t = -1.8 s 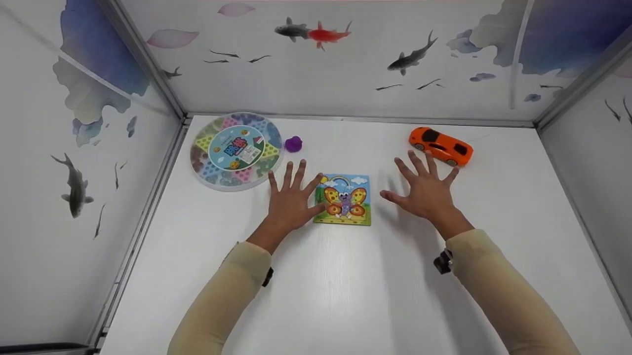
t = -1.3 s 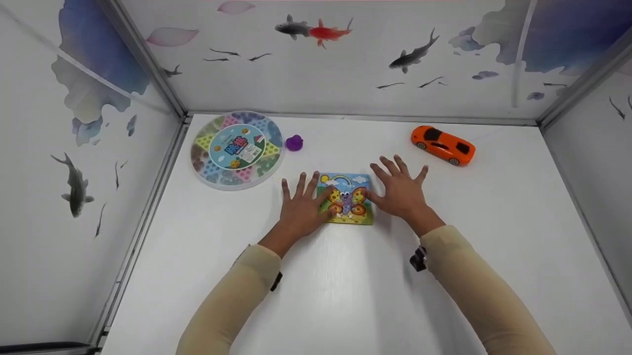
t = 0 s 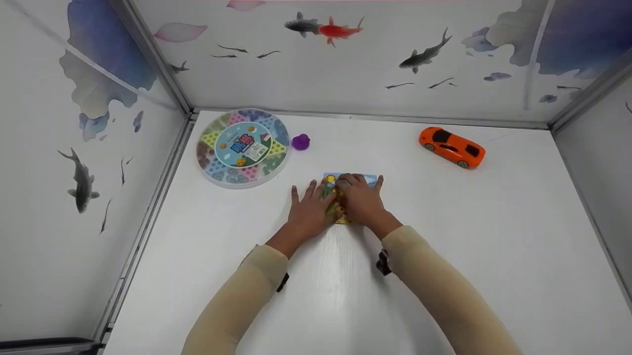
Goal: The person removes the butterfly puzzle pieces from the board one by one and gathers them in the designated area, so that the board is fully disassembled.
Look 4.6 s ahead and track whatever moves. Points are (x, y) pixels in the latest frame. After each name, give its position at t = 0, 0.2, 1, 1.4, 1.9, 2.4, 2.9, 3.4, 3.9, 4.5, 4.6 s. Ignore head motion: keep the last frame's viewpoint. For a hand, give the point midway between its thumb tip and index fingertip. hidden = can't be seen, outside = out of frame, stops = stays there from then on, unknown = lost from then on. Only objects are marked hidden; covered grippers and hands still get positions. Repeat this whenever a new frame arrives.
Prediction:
jigsaw piece with yellow sun: (334, 182) (333, 183) (332, 182) (332, 182) (334, 182) (334, 182) (334, 182) (357, 185) (390, 186) (396, 186) (397, 187)
right hand: (341, 193) (340, 195) (338, 189) (337, 187) (338, 189) (337, 186) (334, 185) (357, 186) (390, 190) (399, 194) (399, 194)

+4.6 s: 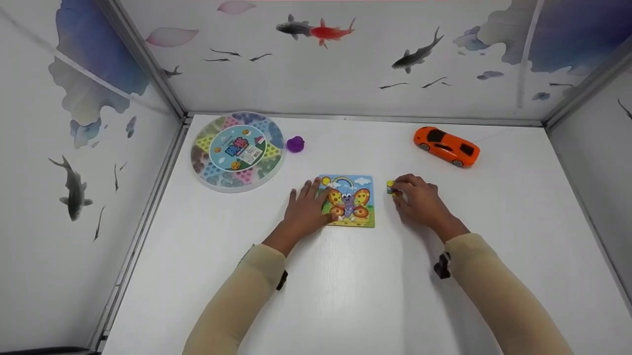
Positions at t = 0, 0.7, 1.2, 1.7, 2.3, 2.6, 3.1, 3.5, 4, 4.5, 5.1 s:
right hand: (395, 195) (395, 195) (370, 194) (356, 191) (348, 187) stops

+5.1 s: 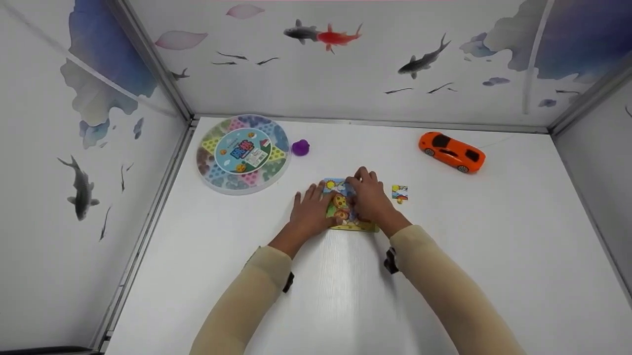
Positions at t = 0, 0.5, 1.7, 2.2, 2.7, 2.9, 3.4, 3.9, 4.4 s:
blue jigsaw piece with rainbow: (351, 187) (358, 189) (415, 193) (419, 193) stops
right hand: (351, 190) (359, 191) (417, 197) (421, 198) (420, 197) (420, 198) (398, 195) (374, 196) (369, 193)

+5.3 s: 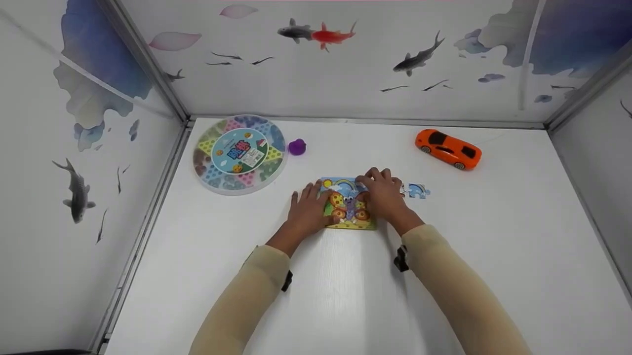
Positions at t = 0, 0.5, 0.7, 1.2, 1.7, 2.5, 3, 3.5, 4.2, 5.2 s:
jigsaw piece with cloud and wing tip: (362, 186) (363, 187) (363, 187) (362, 187) (362, 187) (361, 187) (363, 187) (365, 187) (378, 190) (432, 192)
right hand: (359, 189) (359, 190) (359, 190) (359, 193) (361, 197) (363, 198) (364, 199) (364, 198) (376, 198) (429, 199)

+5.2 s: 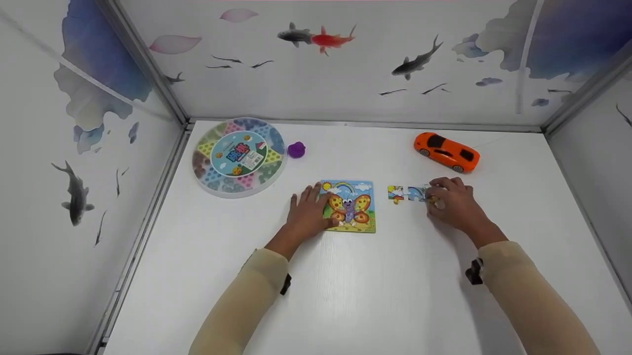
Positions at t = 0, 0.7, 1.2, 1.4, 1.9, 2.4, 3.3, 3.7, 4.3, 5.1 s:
right hand: (428, 201) (436, 204) (436, 205) (436, 205) (411, 199) (354, 205) (330, 204) stops

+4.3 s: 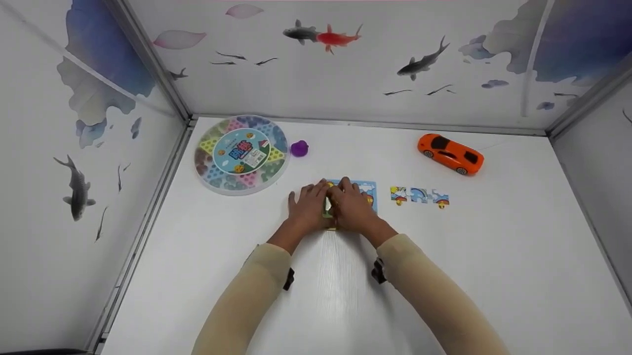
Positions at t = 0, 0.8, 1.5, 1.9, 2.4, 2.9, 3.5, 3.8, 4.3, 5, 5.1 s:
green jigsaw piece with wing part: (330, 205) (331, 205) (345, 202) (366, 205) (387, 209) (395, 212) (397, 213) (398, 213) (397, 213) hidden hidden
right hand: (333, 201) (333, 204) (348, 204) (367, 206) (388, 211) (397, 216) (399, 217) (401, 216) (400, 217) (370, 211) (365, 211)

